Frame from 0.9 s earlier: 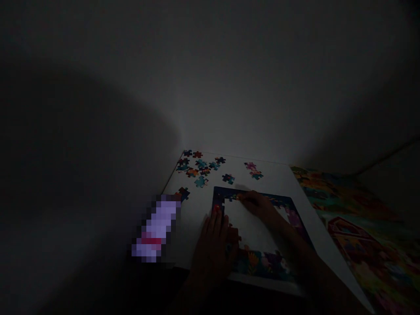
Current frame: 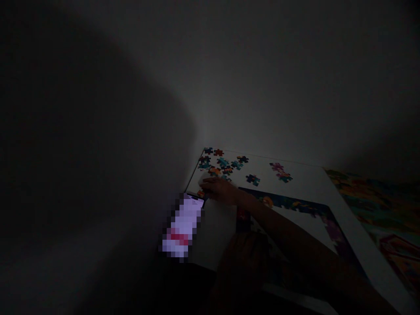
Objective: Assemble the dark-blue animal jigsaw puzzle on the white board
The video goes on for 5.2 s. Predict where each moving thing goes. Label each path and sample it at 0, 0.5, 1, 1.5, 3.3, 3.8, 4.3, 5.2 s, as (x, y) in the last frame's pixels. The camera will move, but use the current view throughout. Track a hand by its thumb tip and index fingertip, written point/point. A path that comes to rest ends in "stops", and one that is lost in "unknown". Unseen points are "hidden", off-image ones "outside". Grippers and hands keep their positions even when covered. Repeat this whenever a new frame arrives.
orange and dark-blue puzzle piece: (203, 191) (214, 189) stops
reddish-brown puzzle piece: (219, 152) (219, 152) (219, 152) (217, 153) (229, 151) (265, 205) (267, 212) (262, 220)
right hand: (207, 194)/(199, 188) (216, 190)/(208, 188) (218, 164)/(213, 161) (220, 158)/(216, 154) (229, 152)/(230, 149) (268, 207)/(262, 193) (269, 215)/(264, 206) (264, 221)/(255, 213)

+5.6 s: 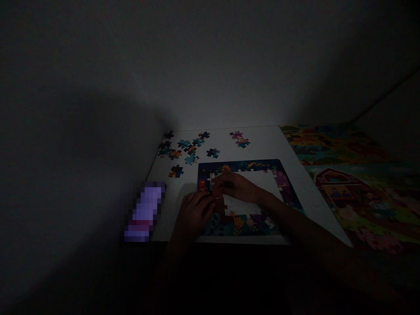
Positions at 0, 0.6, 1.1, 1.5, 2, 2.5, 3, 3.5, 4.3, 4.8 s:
bright orange puzzle piece: (175, 154) (175, 154) (175, 154) (175, 154) (175, 154) (175, 154) (183, 148) (184, 148) (190, 148) (192, 149)
left hand: (212, 203)/(216, 198) (212, 204)/(217, 199) (213, 203)/(217, 198) (212, 203)/(218, 199) (200, 188)/(207, 183) (199, 156)/(197, 150) (202, 153)/(204, 149) (205, 156)/(205, 150) (193, 151)/(194, 147) (185, 154)/(180, 151)
right hand: (219, 189)/(211, 184) (219, 190)/(212, 191) (218, 190)/(213, 191) (217, 191)/(211, 191) (220, 186)/(215, 184) (253, 151)/(250, 149) (251, 155)/(248, 152) (250, 156)/(248, 152) stops

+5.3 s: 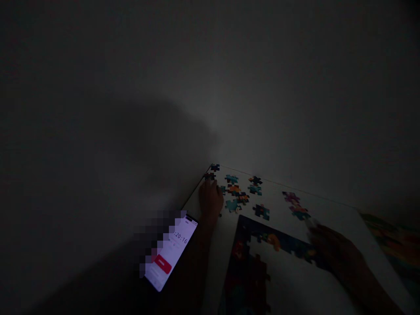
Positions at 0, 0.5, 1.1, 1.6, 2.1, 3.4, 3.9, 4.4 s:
dark navy puzzle piece: (210, 177) (210, 176) hidden hidden hidden (232, 197) (243, 206) (250, 218)
left hand: (219, 188)/(217, 181) (217, 187)/(212, 179) (214, 190)/(215, 182) (215, 187)/(215, 183) (215, 188)/(216, 178) (236, 203)/(235, 187) (249, 210)/(242, 201) (260, 229)/(253, 220)

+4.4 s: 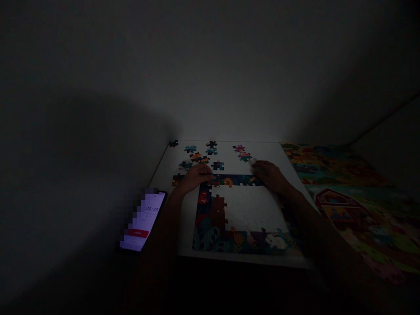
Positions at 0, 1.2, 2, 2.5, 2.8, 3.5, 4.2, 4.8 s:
dark navy puzzle piece: (207, 174) (214, 184) (212, 185) (212, 187) (213, 188) (214, 189) hidden hidden
left hand: (214, 178)/(209, 175) (217, 188)/(217, 184) (216, 191)/(222, 185) (218, 194)/(222, 188) (219, 196)/(223, 187) (220, 194)/(222, 184) (219, 189)/(219, 190) (217, 198)/(220, 187)
right hand: (254, 170)/(251, 167) (222, 199)/(225, 170) (221, 202)/(221, 177) stops

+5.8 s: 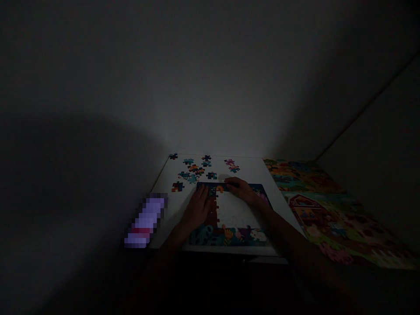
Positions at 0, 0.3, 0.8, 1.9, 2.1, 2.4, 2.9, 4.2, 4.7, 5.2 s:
left hand: (208, 201)/(208, 188) (203, 222)/(202, 203) (206, 229)/(208, 216) (204, 235)/(208, 234) (204, 234)/(208, 233) (205, 233)/(209, 231) (205, 234)/(209, 233) (208, 233)/(211, 215) stops
right hand: (226, 186)/(224, 183) (228, 187)/(225, 183) (224, 192)/(221, 188) (217, 171)/(216, 171) (217, 172)/(216, 172) (214, 177)/(215, 171) (216, 177)/(216, 173) (217, 176)/(217, 175) (210, 174)/(209, 173) (190, 169)/(198, 167)

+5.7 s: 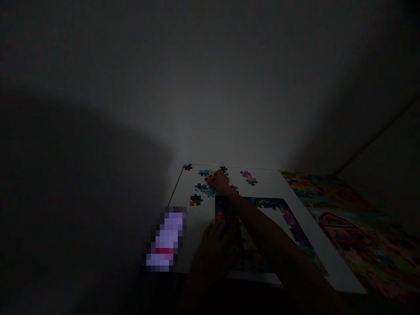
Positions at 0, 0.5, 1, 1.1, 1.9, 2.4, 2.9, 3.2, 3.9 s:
bright orange puzzle piece: (209, 179) (209, 179) (215, 178) (218, 180) (247, 212) (249, 227) (252, 234) (252, 236) (251, 240)
left hand: (232, 253)/(236, 231) (232, 251)/(235, 231) (232, 250)/(234, 231) (232, 250)/(234, 231) (235, 249)/(235, 233) (234, 254)/(246, 249) (240, 257)/(249, 251) stops
right hand: (209, 181)/(214, 177) (214, 182)/(218, 175) (215, 180)/(215, 175) (218, 183)/(217, 177) (249, 211)/(246, 207) (252, 225)/(248, 222) (253, 231)/(250, 229) (254, 233)/(249, 232) (254, 236)/(248, 233)

